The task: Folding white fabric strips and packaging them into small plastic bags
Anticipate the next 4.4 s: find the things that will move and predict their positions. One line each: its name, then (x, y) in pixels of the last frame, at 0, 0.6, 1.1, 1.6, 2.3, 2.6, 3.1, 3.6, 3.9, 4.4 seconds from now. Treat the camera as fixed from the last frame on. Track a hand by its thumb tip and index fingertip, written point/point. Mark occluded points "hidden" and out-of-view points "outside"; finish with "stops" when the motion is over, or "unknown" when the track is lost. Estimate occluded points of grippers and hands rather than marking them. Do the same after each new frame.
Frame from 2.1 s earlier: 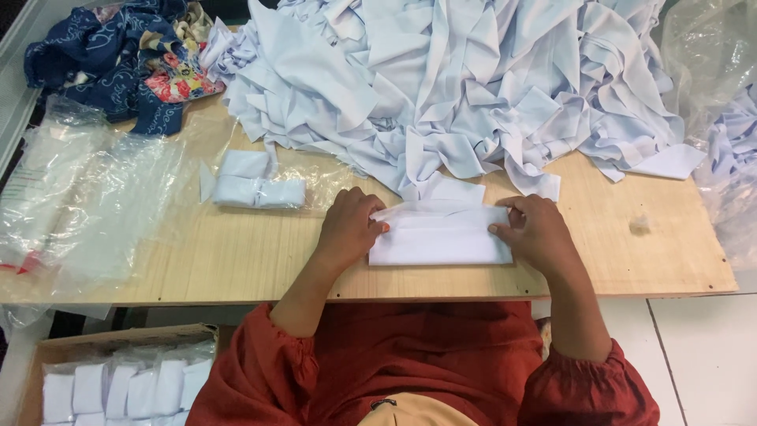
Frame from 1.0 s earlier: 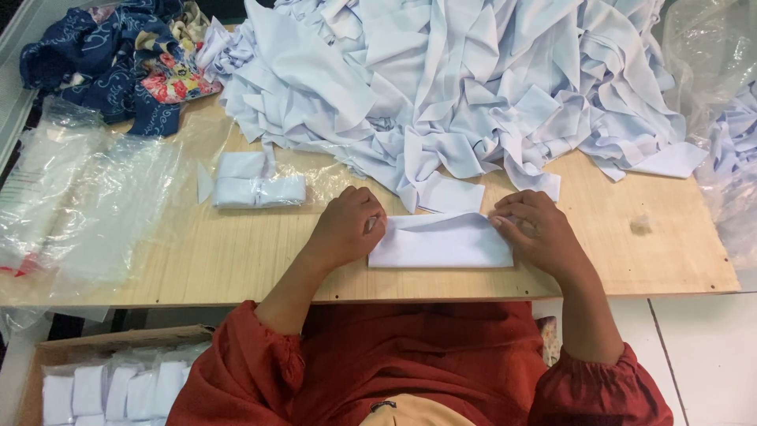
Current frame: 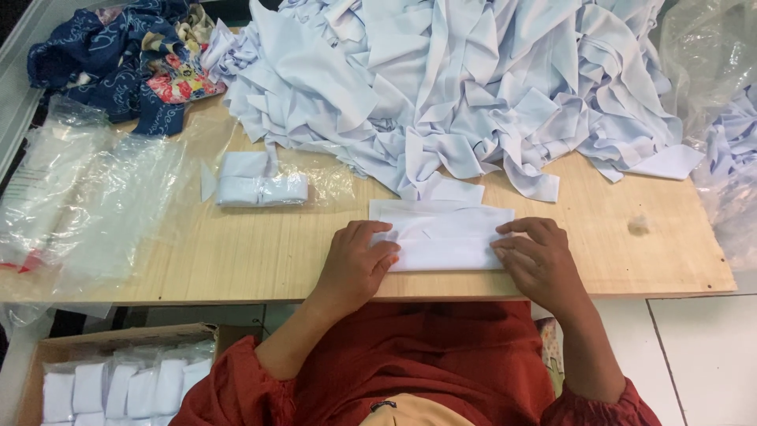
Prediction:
white fabric strip: (440, 238) (440, 244) (441, 247) (446, 248) (447, 259) (443, 261) (441, 266) (414, 236) (413, 237) (417, 246)
left hand: (394, 256)/(394, 250) (383, 221)/(385, 222) (391, 222)/(389, 217) (385, 231)/(390, 225) (386, 261)/(390, 254) (387, 256)/(384, 256) (396, 277)/(388, 262) (361, 221)/(369, 219) (411, 268)/(418, 250) (403, 264)/(415, 254)
right hand: (499, 250)/(494, 248) (510, 227)/(498, 224) (495, 231)/(493, 223) (505, 237)/(501, 224) (514, 264)/(501, 264) (506, 274)/(493, 267) (498, 284)/(496, 282) (448, 279)/(447, 276) (445, 281)/(446, 278) (463, 313)/(470, 277)

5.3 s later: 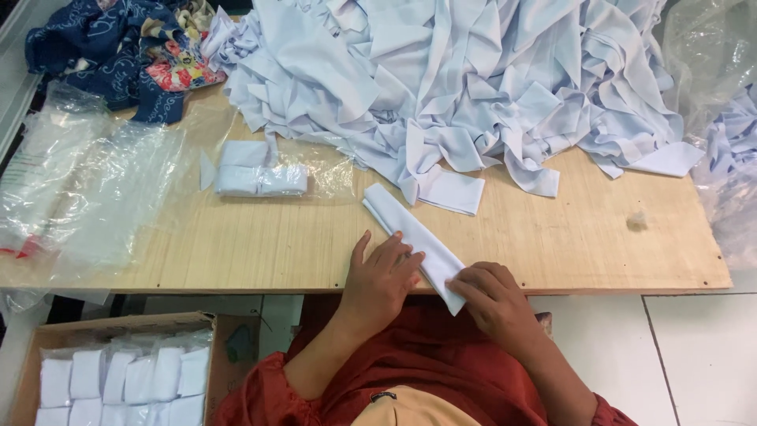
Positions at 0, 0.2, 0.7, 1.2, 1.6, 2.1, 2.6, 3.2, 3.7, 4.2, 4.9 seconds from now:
white fabric strip: (418, 245) (418, 241) (404, 225) (403, 220) (396, 205) (396, 104) (384, 107) (378, 106) (372, 111) (390, 125) (396, 138)
left hand: (413, 275)/(420, 259) (423, 286)/(423, 262) (418, 270)/(414, 253) (397, 258)/(407, 244) (375, 207)/(374, 227) (397, 107)/(384, 93) (377, 105)/(365, 89) (378, 105)/(370, 100) (371, 93)/(375, 94) (400, 127)/(385, 86) (324, 99)/(326, 99)
right hand: (461, 288)/(451, 280) (456, 289)/(444, 281) (414, 240)/(402, 202) (426, 255)/(421, 244) (392, 190)/(396, 196) (413, 92)/(405, 91) (410, 101)/(408, 95) (394, 114)/(397, 108) (390, 121)/(392, 117) (389, 123)/(387, 107) (403, 123)/(405, 119)

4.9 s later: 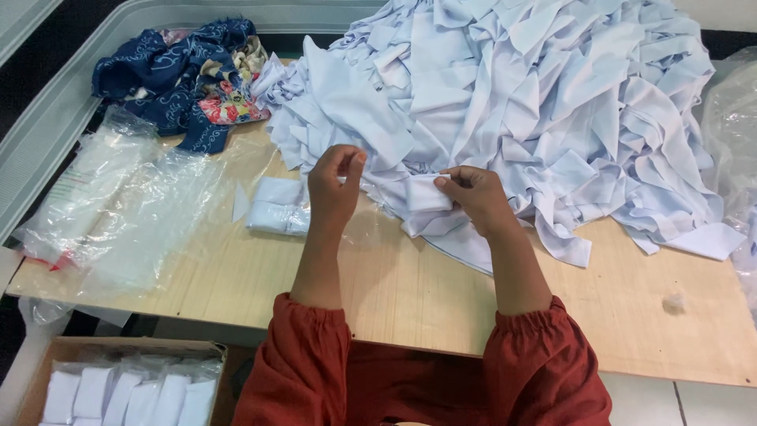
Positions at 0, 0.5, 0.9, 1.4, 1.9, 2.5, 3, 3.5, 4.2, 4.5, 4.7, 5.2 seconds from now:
white fabric strip: (427, 194) (410, 204) (434, 219) (424, 213) (420, 218) (402, 221) (385, 228) (367, 229) (359, 219) (360, 202) (365, 210) (375, 202)
small clear plastic bag of folded white fabric: (287, 211) (299, 212) (335, 221) (346, 228) (356, 265) (361, 261) (359, 259) (361, 252) (360, 241) (373, 222) (378, 227) (389, 221)
left hand: (362, 154)/(364, 154) (373, 219)/(373, 220) (413, 218)/(410, 219) (356, 229)/(352, 224) (380, 237)/(371, 231) (387, 228)/(388, 221) (384, 216)/(385, 209) (383, 207)/(382, 195) (375, 198)/(372, 183) (361, 174)/(355, 170) (366, 179)/(357, 178) (381, 195)/(374, 183)
right hand: (435, 181)/(437, 176) (420, 194)/(422, 192) (440, 203)/(440, 201) (430, 200)/(432, 195) (430, 211)/(425, 199) (417, 215)/(414, 205) (405, 216)/(403, 212) (392, 214)/(389, 200) (402, 186)/(407, 162) (402, 189)/(402, 181) (394, 199)/(401, 194) (408, 182)/(410, 178)

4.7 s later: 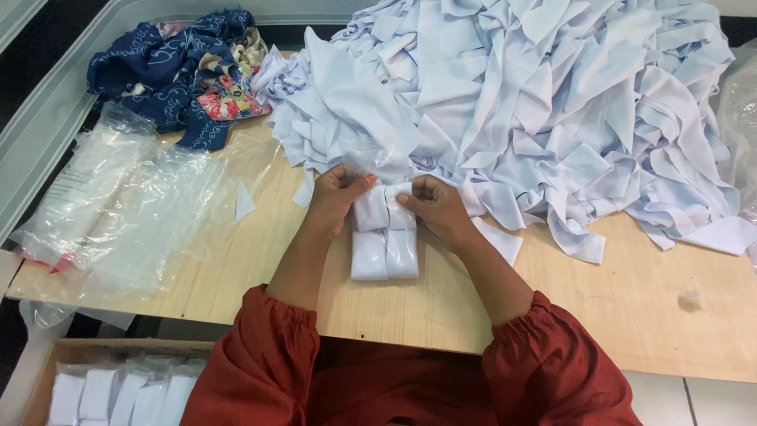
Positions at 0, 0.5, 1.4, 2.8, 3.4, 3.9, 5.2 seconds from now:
white fabric strip: (371, 208) (382, 201) (373, 203) (388, 215) (388, 211) (401, 211) (112, 267)
small clear plastic bag of folded white fabric: (384, 226) (396, 220) (389, 221) (401, 233) (400, 232) (410, 236) (116, 303)
left hand: (372, 177)/(362, 176) (388, 193)/(381, 181) (384, 183)/(374, 174) (368, 181)/(373, 165) (378, 184)/(374, 166) (373, 172)/(375, 165) (52, 337)/(50, 325)
right hand: (402, 197)/(408, 191) (416, 180)/(418, 176) (384, 219)/(408, 155) (439, 181)/(433, 158) (449, 173)/(435, 168) (431, 184)/(427, 183) (147, 244)/(151, 238)

